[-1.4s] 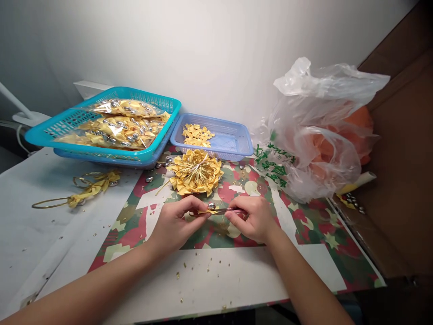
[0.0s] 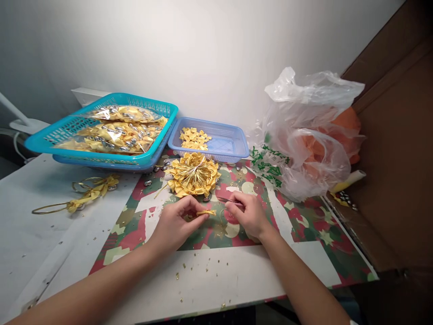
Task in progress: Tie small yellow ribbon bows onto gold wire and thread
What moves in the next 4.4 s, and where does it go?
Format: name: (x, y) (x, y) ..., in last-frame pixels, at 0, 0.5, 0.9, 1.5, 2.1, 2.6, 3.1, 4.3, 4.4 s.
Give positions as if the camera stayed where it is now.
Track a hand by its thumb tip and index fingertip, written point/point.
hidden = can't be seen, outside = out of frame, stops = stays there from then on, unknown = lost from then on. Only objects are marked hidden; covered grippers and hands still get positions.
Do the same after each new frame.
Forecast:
small thread snips: (230, 201) (237, 207) (251, 199) (267, 189) (326, 177) (298, 189) (284, 183) (251, 172) (256, 162)
small yellow ribbon bow: (207, 212) (209, 205) (217, 201) (235, 186) (230, 142) (212, 134) (213, 141) (210, 144) (211, 148)
left hand: (208, 214)/(201, 217) (208, 204)/(203, 204) (210, 206)/(206, 206) (204, 215)/(209, 209) (208, 145)/(210, 151) (199, 153)/(208, 167) (198, 160)/(207, 172) (217, 153)/(202, 151) (216, 155)/(202, 156)
right hand: (224, 204)/(236, 212) (212, 213)/(234, 213) (226, 196)/(245, 206) (242, 184)/(257, 193) (255, 140)/(298, 177) (224, 149)/(275, 182) (232, 146)/(269, 181) (226, 151)/(246, 169) (226, 150)/(248, 165)

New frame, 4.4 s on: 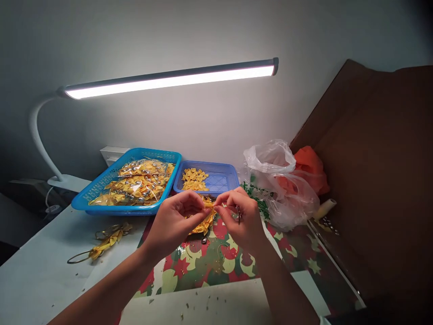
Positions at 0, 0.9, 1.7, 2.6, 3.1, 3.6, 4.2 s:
small thread snips: (238, 215) (224, 236) (218, 224) (255, 194) (231, 211) (247, 216) (234, 227)
left hand: (213, 211)/(204, 212) (213, 207)/(211, 204) (213, 206)/(211, 202) (213, 207)/(208, 197) (212, 209)/(210, 204) (194, 227)/(196, 225) (185, 260)/(190, 257)
right hand: (219, 206)/(233, 219) (217, 206)/(223, 224) (219, 206)/(219, 217) (243, 199)/(257, 206) (217, 210)/(216, 209) (232, 219)/(235, 222) (234, 232)/(232, 229)

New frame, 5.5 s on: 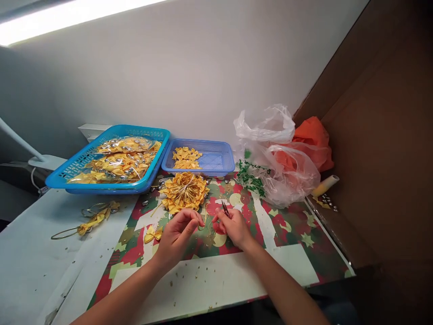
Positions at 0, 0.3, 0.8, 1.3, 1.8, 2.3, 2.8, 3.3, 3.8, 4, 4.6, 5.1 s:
small thread snips: (226, 210) (221, 214) (227, 215) (235, 210) (239, 214) (228, 221) (226, 223) (222, 233) (215, 230) (227, 219) (209, 217) (208, 220)
gold cord loop: hidden (207, 233) (211, 223) (210, 219) (192, 255) (206, 224) (207, 224) (206, 229) (208, 227) (205, 223) hidden hidden
left hand: (198, 219)/(198, 227) (202, 232)/(203, 238) (209, 224)/(208, 221) (208, 222)/(202, 236) (205, 219)/(203, 233) (200, 219)/(197, 238) (203, 220)/(205, 233) (204, 221)/(204, 234) (203, 224)/(204, 233) (201, 221)/(201, 230) (200, 215)/(199, 226) (203, 217)/(203, 227)
right hand: (215, 207)/(213, 222) (203, 223)/(211, 228) (209, 217)/(211, 230) (219, 208)/(212, 219) (219, 214)/(219, 216) (212, 220)/(211, 224) (211, 220)/(213, 229) (209, 225)/(211, 228) (212, 229)/(211, 230) (217, 217)/(220, 222) (209, 220)/(212, 230) (205, 222)/(210, 232)

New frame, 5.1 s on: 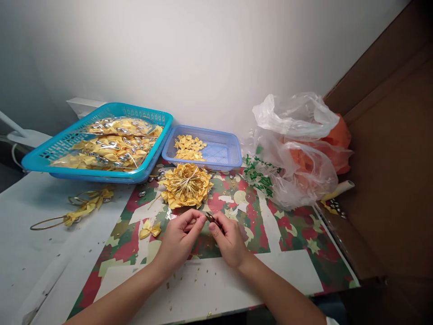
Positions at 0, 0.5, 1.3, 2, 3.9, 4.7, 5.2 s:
small thread snips: (212, 219) (213, 219) (222, 235) (222, 216) (242, 190) (246, 199) (246, 199)
gold cord loop: hidden hidden (186, 237) (208, 219) (154, 208) stops
left hand: (207, 216)/(205, 226) (208, 217)/(207, 226) (188, 199)/(187, 211) (207, 223)/(202, 243) unknown
right hand: (208, 222)/(212, 232) (210, 221)/(215, 233) (194, 252)/(197, 238) (221, 218)/(210, 222) (238, 196)/(240, 194) (225, 228)/(228, 236) (230, 223)/(233, 228)

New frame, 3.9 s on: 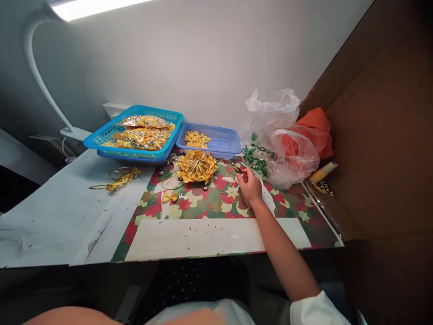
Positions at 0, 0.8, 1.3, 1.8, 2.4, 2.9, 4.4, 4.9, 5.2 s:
small thread snips: (240, 172) (245, 181) (245, 181) (245, 181) (245, 181) hidden (226, 191) stops
short thin gold wire: hidden hidden hidden (226, 183) (225, 185) (234, 179) (214, 186) stops
right hand: (237, 175)/(239, 175) (227, 201)/(230, 207) (231, 193)/(233, 197) (227, 179)/(229, 185) (227, 181)/(226, 186) (239, 171)/(237, 178) (229, 188)/(232, 197) stops

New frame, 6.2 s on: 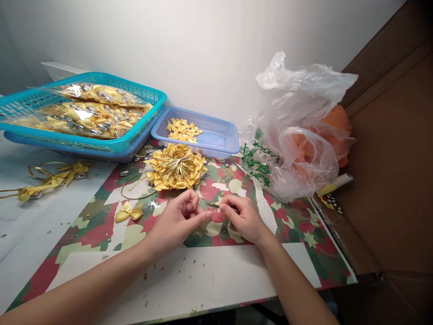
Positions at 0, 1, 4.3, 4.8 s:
small thread snips: (215, 205) (229, 195) (236, 194) (236, 194)
right hand: (219, 206)/(224, 216) (224, 199)/(222, 193) (336, 284)/(323, 259) (360, 230)/(362, 228)

